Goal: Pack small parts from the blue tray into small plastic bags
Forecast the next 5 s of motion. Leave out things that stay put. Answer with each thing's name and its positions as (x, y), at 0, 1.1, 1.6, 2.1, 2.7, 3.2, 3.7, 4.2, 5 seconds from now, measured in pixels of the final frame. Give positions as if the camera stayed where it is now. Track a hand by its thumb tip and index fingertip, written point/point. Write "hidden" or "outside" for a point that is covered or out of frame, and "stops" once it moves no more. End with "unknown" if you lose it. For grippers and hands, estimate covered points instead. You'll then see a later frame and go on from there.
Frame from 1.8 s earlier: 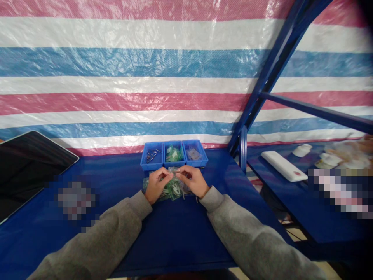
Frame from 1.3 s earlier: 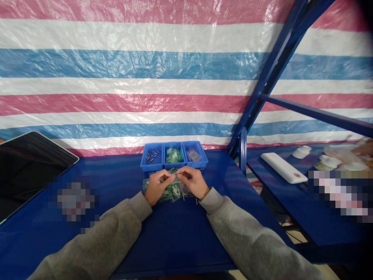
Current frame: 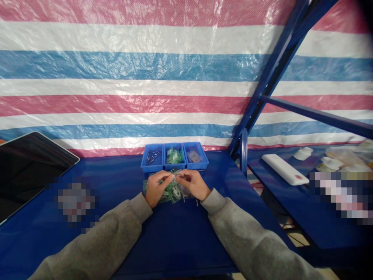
small clear plastic bag: (175, 177) (176, 178) (181, 168) (194, 157) (193, 156) (193, 156) (193, 156) hidden hidden
left hand: (173, 177)/(174, 179) (174, 178)/(173, 186) (168, 173)/(169, 168) (167, 173)/(169, 171) (168, 174)/(171, 172) (170, 174)/(171, 173) (170, 174)/(172, 172) (174, 178)/(177, 175) (173, 176)/(175, 176)
right hand: (176, 179)/(176, 181) (178, 175)/(178, 177) (186, 166)/(186, 170) (197, 161)/(197, 165) (201, 160)/(200, 154) (202, 160)/(201, 162) (195, 174)/(197, 174) (181, 181)/(181, 181) (181, 174)/(179, 178)

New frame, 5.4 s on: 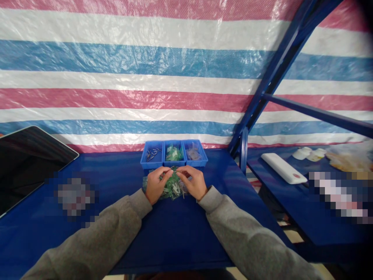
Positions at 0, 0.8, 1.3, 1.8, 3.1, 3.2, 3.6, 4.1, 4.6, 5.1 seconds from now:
right hand: (179, 174)/(176, 173) (181, 173)/(178, 175) (181, 173)/(179, 175) (181, 173)/(178, 174) (182, 175)/(178, 177) (181, 178)/(177, 177) (182, 180)/(177, 179) (181, 178)/(177, 176) (182, 173)/(178, 174) (179, 167)/(176, 169)

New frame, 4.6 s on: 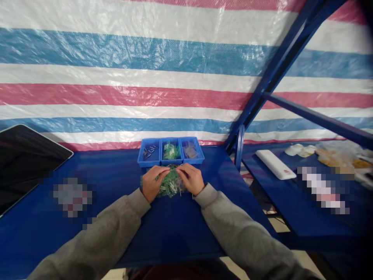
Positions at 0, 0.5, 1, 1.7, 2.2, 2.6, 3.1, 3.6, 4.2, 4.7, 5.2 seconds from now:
left hand: (167, 173)/(170, 170) (167, 167)/(168, 166) (167, 169)/(168, 167) (166, 168)/(166, 167) (167, 170)/(169, 163) (168, 171)/(170, 165) (168, 171)/(168, 168) (165, 169)/(166, 169) (163, 166)/(165, 164) (161, 165)/(164, 163) (172, 179)/(164, 178)
right hand: (178, 171)/(175, 172) (176, 165)/(173, 167) (176, 167)/(174, 168) (181, 164)/(178, 165) (179, 168)/(175, 167) (174, 172)/(171, 173) (176, 169)/(173, 171) (176, 170)/(172, 171) (180, 166)/(176, 166) (174, 172)/(173, 172) (189, 195)/(190, 181)

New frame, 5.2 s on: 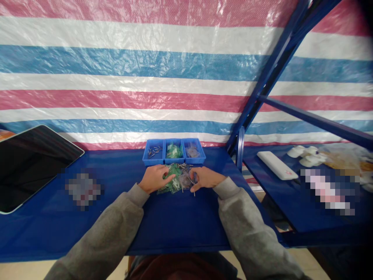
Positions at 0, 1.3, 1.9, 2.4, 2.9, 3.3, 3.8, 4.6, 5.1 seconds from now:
small clear plastic bag: hidden hidden hidden (182, 180) (180, 165) (175, 161) (174, 166) (175, 169) (174, 169)
left hand: (175, 176)/(167, 176) (173, 187)/(170, 169) (169, 180)/(169, 175) (168, 179)/(169, 175) (172, 168)/(173, 159) (172, 163)/(172, 162) (174, 168)/(174, 169) stops

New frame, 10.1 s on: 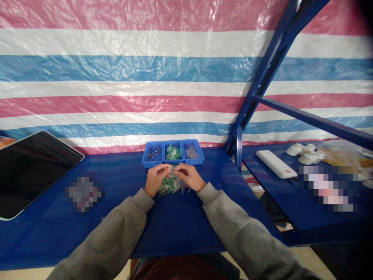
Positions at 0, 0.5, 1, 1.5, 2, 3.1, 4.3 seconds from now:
left hand: (171, 169)/(172, 168) (171, 170)/(173, 169) (171, 170)/(173, 168) (176, 175)/(176, 176) stops

